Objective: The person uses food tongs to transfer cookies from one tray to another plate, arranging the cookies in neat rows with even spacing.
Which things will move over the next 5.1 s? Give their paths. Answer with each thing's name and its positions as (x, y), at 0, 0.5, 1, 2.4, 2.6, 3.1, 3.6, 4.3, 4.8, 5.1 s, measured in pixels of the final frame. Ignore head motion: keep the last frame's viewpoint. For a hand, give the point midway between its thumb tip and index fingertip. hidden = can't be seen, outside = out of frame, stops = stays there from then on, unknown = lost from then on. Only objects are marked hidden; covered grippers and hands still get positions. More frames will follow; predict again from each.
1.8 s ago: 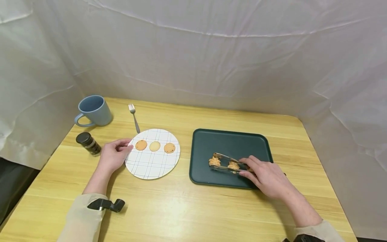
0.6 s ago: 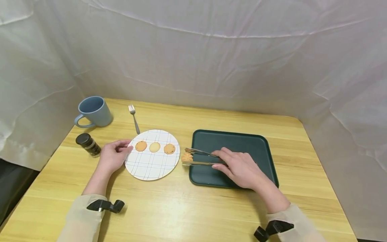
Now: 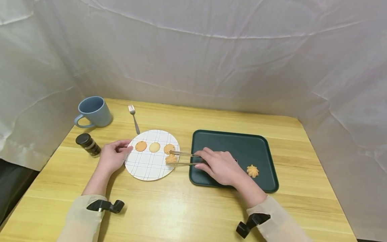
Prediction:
metal food tongs: (190, 159) (184, 161) (185, 161) (250, 169) (253, 170) (252, 171) (249, 170) (232, 165) (211, 160) (200, 157)
flower-shaped cookie: (234, 168) (234, 168) (234, 168) (234, 168) (234, 168) (234, 168) (231, 166) (212, 162) (192, 159) (180, 157)
right hand: (196, 161) (190, 162) (193, 162) (254, 171) (258, 172) (258, 174) (256, 174) (239, 169) (218, 162) (206, 160)

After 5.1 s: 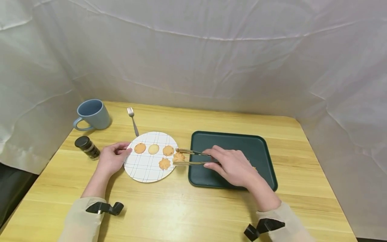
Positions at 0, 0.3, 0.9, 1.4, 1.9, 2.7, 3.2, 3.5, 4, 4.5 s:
metal food tongs: (198, 158) (184, 158) (167, 161) (166, 162) (184, 159) (256, 164) (270, 176) (271, 176) (267, 174) (258, 170)
flower-shaped cookie: (179, 158) (165, 158) (151, 162) (149, 165) stops
flower-shaped cookie: (251, 171) (251, 171) (251, 171) (251, 171) (251, 171) (251, 171) (251, 171) (252, 170) (249, 168) (240, 165)
right hand: (205, 160) (190, 159) (173, 160) (172, 162) (192, 160) (261, 169) (276, 179) (276, 180) (273, 179) (265, 175)

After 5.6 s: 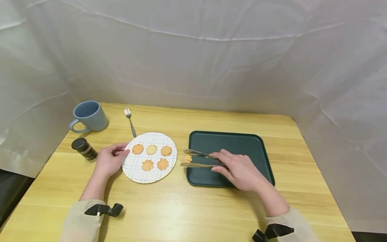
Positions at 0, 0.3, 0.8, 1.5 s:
metal food tongs: (206, 161) (191, 158) (171, 156) hidden
flower-shaped cookie: (187, 159) (173, 157) (153, 155) hidden
right hand: (212, 163) (197, 160) (178, 157) unknown

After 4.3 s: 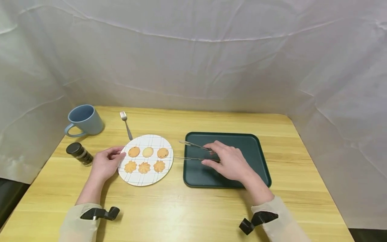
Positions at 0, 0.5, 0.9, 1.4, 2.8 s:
metal food tongs: (197, 153) (217, 149) (238, 145) (265, 143) hidden
right hand: (204, 155) (223, 153) (244, 150) (270, 148) unknown

